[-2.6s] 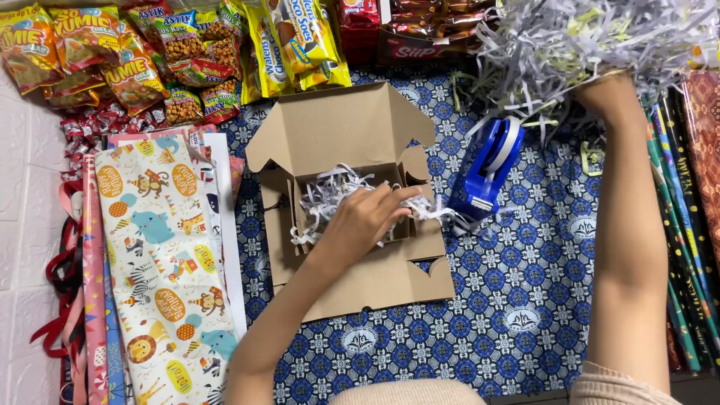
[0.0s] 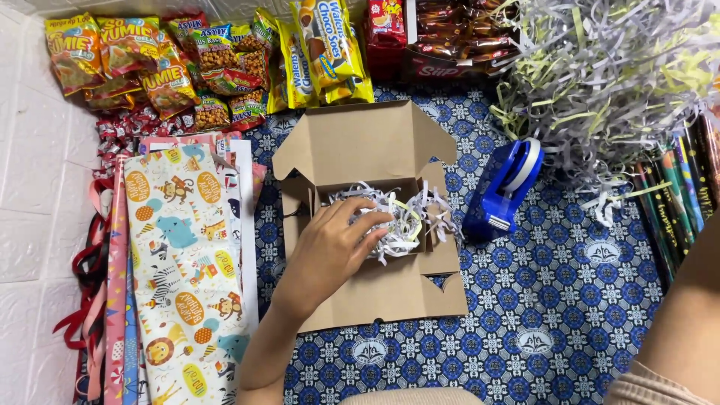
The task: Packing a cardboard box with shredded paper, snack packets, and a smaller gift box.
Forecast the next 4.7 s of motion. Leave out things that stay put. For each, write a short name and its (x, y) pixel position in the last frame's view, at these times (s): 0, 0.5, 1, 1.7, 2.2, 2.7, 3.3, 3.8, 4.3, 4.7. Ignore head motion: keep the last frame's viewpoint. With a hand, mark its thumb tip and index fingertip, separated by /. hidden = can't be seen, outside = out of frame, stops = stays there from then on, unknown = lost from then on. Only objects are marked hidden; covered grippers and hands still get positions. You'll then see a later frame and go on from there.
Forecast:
handful of shredded paper: (380, 220) (381, 223) (382, 224) (367, 224) (367, 224) (367, 224) (372, 223) (366, 230) (372, 222) (362, 228)
animal-print wrapping paper: (187, 281) (187, 281) (187, 281) (189, 298) (171, 296) (179, 287) stops
left hand: (385, 231)/(386, 221) (387, 240)/(388, 225) (380, 241)/(380, 226) (366, 175)/(358, 179) (237, 160)/(237, 173) (237, 159)/(254, 175) (357, 221)/(350, 222) (345, 217)/(349, 220) (361, 240)/(364, 239) (333, 221)/(350, 219)

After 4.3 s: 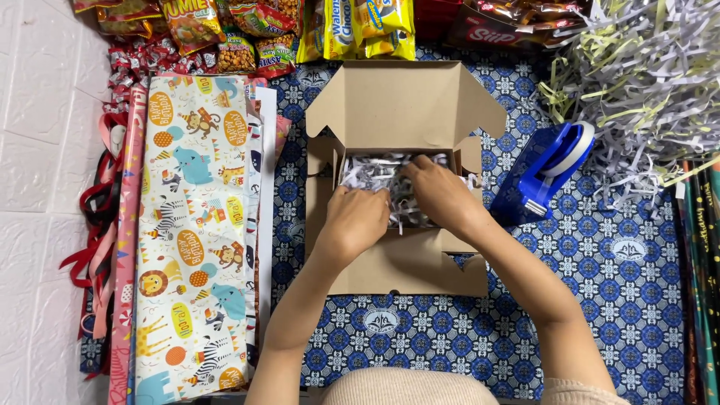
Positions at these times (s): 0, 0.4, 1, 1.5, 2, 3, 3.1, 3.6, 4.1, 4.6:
left hand: (384, 206)/(386, 206) (372, 179)/(386, 180) (341, 187)/(334, 221) (360, 200)/(335, 239) (381, 193)/(361, 226) (383, 183)/(381, 192) (379, 180)/(379, 187) (353, 171)/(353, 180) (349, 175)/(351, 183) (341, 172)/(346, 179)
right hand: (420, 185)/(407, 178) (439, 185)/(418, 171) (464, 180)/(438, 168) (461, 199)/(462, 199) (404, 179)/(396, 177) (403, 200)/(392, 182) (403, 200)/(391, 185) (410, 207)/(409, 211) (392, 221)/(391, 223) (363, 217)/(349, 217)

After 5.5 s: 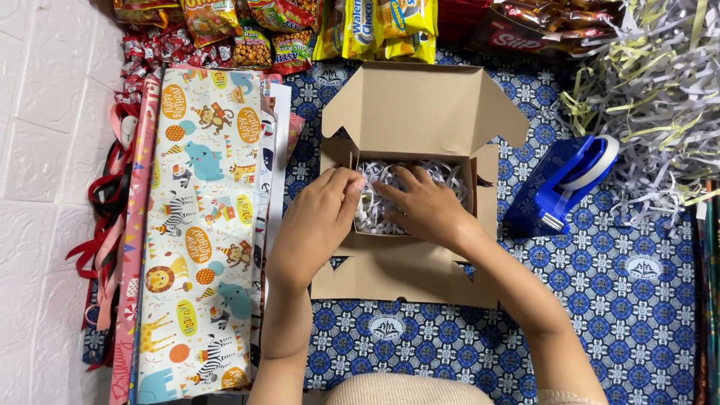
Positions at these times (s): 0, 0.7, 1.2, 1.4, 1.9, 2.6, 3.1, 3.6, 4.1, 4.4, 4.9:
handful of shredded paper: (407, 194) (412, 189) (413, 192) (412, 195) (406, 196) (391, 205) stops
yellow So Yumie snack packet: hidden hidden hidden hidden hidden hidden outside outside (248, 72) (373, 193) (385, 199)
left hand: (361, 182)/(363, 186) (363, 185)/(365, 189) (408, 206)/(405, 205) (400, 207)/(394, 209) (375, 191)/(377, 189) (321, 205)/(332, 189) (230, 266)/(247, 226) (196, 254)/(213, 214) (227, 247)/(239, 211) (260, 242)/(262, 208) (274, 257)/(277, 218)
right hand: (388, 216)/(374, 187) (373, 230)/(376, 224) (432, 204)/(435, 197) (431, 200)/(432, 194) (416, 215)/(415, 213) (408, 202)/(413, 198) outside outside (330, 68)/(336, 55) (413, 207)/(414, 191) (409, 227)/(411, 212)

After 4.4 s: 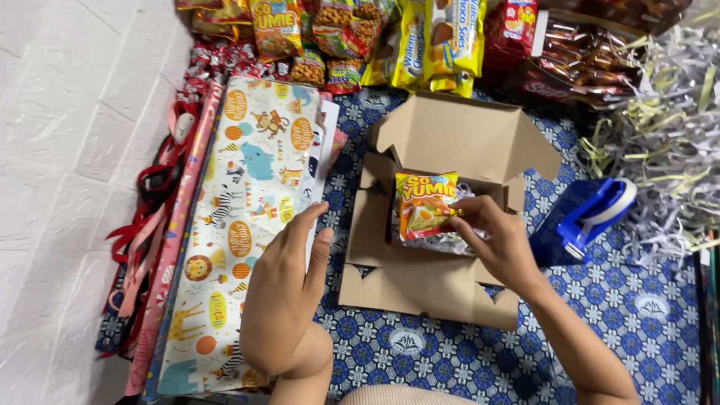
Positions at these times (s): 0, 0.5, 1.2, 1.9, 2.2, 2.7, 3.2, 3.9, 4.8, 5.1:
brown cardboard box: (446, 214) (446, 214) (446, 214) (446, 214) (446, 214) (445, 222) (443, 227) stops
yellow So Yumie snack packet: (426, 206) (427, 214) (421, 215) (427, 225) stops
small red and green Asyik snack packet: (339, 42) (339, 42) (339, 42) (339, 42) (339, 42) (339, 42) (339, 42) (339, 42) outside (428, 95)
left hand: (329, 237)/(326, 208) (342, 251)/(340, 218) (334, 245)/(331, 215) (385, 202)/(381, 194) (409, 196)/(407, 195) (412, 211)/(407, 214) (404, 204)/(398, 202) (360, 223)/(357, 204) (320, 235)/(325, 210) (324, 236)/(327, 211)
right hand: (453, 224)/(455, 210) (440, 245)/(444, 231) (418, 241)/(401, 207) (446, 223)/(433, 193) (511, 219)/(504, 207) (500, 234)/(491, 215) (465, 243)/(464, 237) (403, 101)/(405, 102) (361, 20)/(371, 1) (449, 110)/(450, 75)

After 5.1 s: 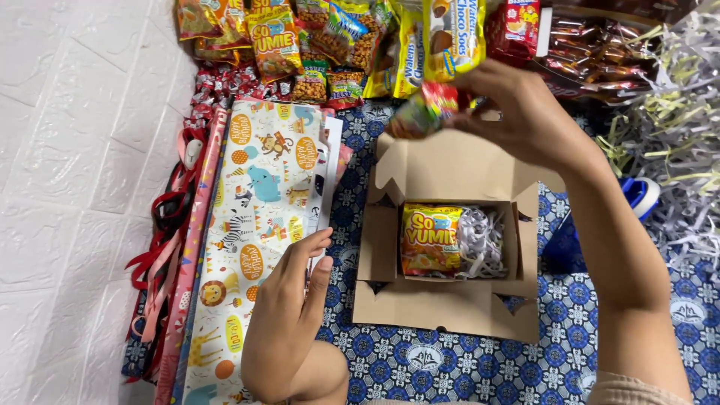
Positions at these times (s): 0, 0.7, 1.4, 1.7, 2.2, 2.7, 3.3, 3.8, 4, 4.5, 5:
small red and green Asyik snack packet: (425, 110) (487, 228) (480, 226) (480, 226) (478, 227) (487, 227) (500, 222) stops
brown Siip snack packet: hidden hidden hidden hidden hidden hidden hidden (569, 56) (571, 56) (645, 46) (507, 246)
left hand: (327, 261)/(331, 233) (390, 278)/(386, 247) (388, 275)/(384, 246) (388, 274)/(384, 246) (388, 274)/(385, 245) (388, 272)/(385, 244) (388, 275)/(383, 246) (378, 269)/(376, 239) (380, 269)/(377, 240) (382, 268)/(378, 238) (429, 279)/(421, 249)
right hand: (448, 123)/(447, 87) (498, 231)/(491, 204) (479, 239)/(484, 206) (478, 236)/(485, 206) (475, 238)/(477, 209) (486, 225)/(489, 200) (555, 62)/(560, 51) (550, 66)/(555, 56) (551, 64)/(549, 54) (640, 38)/(644, 22) (510, 242)/(500, 231)

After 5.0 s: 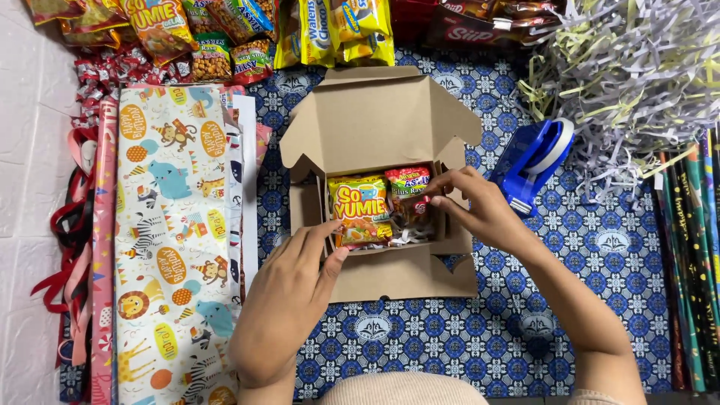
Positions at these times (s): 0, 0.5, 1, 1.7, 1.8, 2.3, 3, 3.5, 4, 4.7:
red Biskuat biscuit packet: hidden hidden hidden hidden hidden outside (459, 46) (419, 216) (414, 225) (409, 224)
left hand: (343, 254)/(338, 223) (340, 256)/(337, 224) (337, 258)/(331, 229) (332, 260)/(327, 229) (332, 260)/(327, 229) (325, 257)/(320, 228) (318, 252)/(315, 225) (324, 263)/(320, 232) (320, 265)/(317, 232) (316, 267)/(314, 235)
right hand: (434, 202)/(424, 192) (426, 199)/(428, 182) (415, 211)/(409, 184) (420, 202)/(423, 166) (425, 177)/(427, 145) outside (439, 69)/(455, 25) (427, 224)/(423, 203) (418, 228)/(423, 214) (427, 224)/(406, 194)

